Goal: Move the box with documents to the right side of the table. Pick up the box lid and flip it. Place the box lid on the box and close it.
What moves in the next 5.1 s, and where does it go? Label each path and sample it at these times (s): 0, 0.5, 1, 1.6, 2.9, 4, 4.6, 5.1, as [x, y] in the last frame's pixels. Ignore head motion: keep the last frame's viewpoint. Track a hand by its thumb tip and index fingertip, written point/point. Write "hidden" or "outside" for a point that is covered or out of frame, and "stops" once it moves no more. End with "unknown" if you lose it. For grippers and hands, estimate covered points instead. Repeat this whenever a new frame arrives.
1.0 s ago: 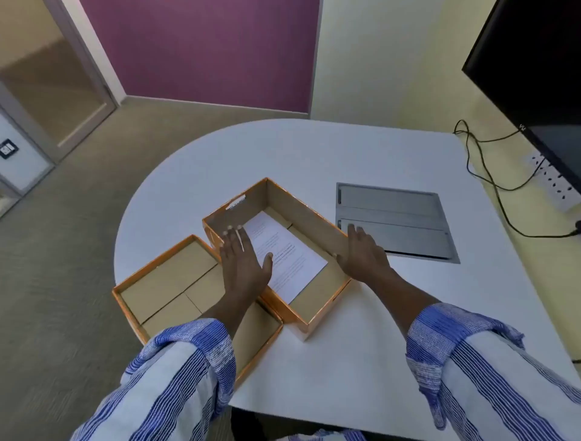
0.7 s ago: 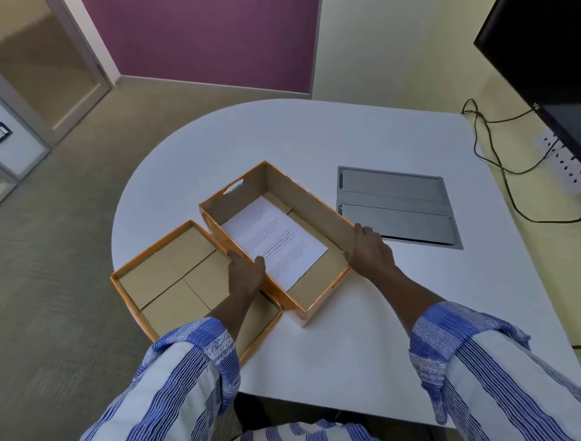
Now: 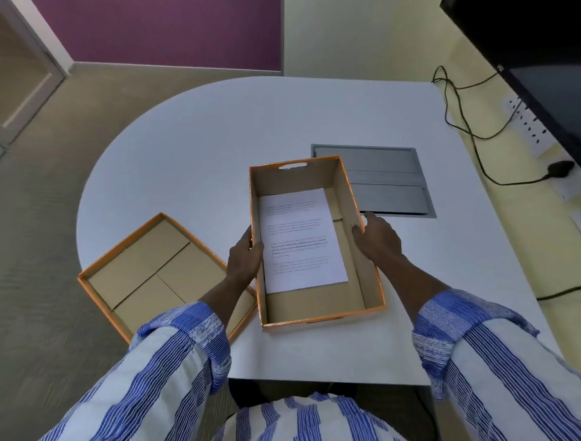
orange cardboard box with documents: [314, 242] [336, 274] [325, 272] stops
orange box lid: [159, 277] [159, 277] [159, 277] [163, 297] [216, 229] [342, 260] [345, 278] [347, 282]
left hand: [259, 242]/[259, 226] [284, 262]/[282, 248] [221, 265]/[212, 264] [139, 327]/[113, 328] [192, 247]/[206, 255] [302, 252]/[277, 254] [306, 284]/[271, 287] [316, 308]/[270, 287]
right hand: [355, 226]/[366, 217] [385, 260]/[389, 256] [287, 227]/[300, 204] [218, 290]/[234, 265] [237, 194]/[232, 192] [380, 262]/[386, 259] [380, 292]/[389, 287] [365, 318]/[396, 290]

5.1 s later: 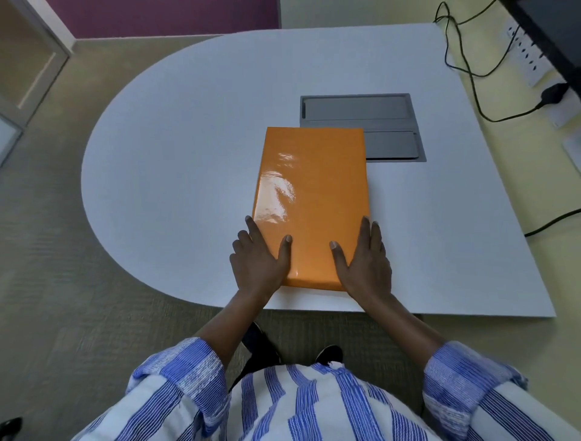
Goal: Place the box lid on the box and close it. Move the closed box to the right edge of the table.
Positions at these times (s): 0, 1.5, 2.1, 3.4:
orange cardboard box with documents: [313, 214] [308, 212] [341, 205] [502, 210]
orange box lid: [312, 206] [310, 210] [341, 204] [501, 209]
left hand: [288, 235]/[247, 218] [279, 159]/[256, 149] [288, 166]/[308, 175] [430, 168]/[434, 187]
right hand: [334, 243]/[366, 218] [339, 163]/[369, 156] [376, 170]/[381, 185] [456, 199]/[468, 175]

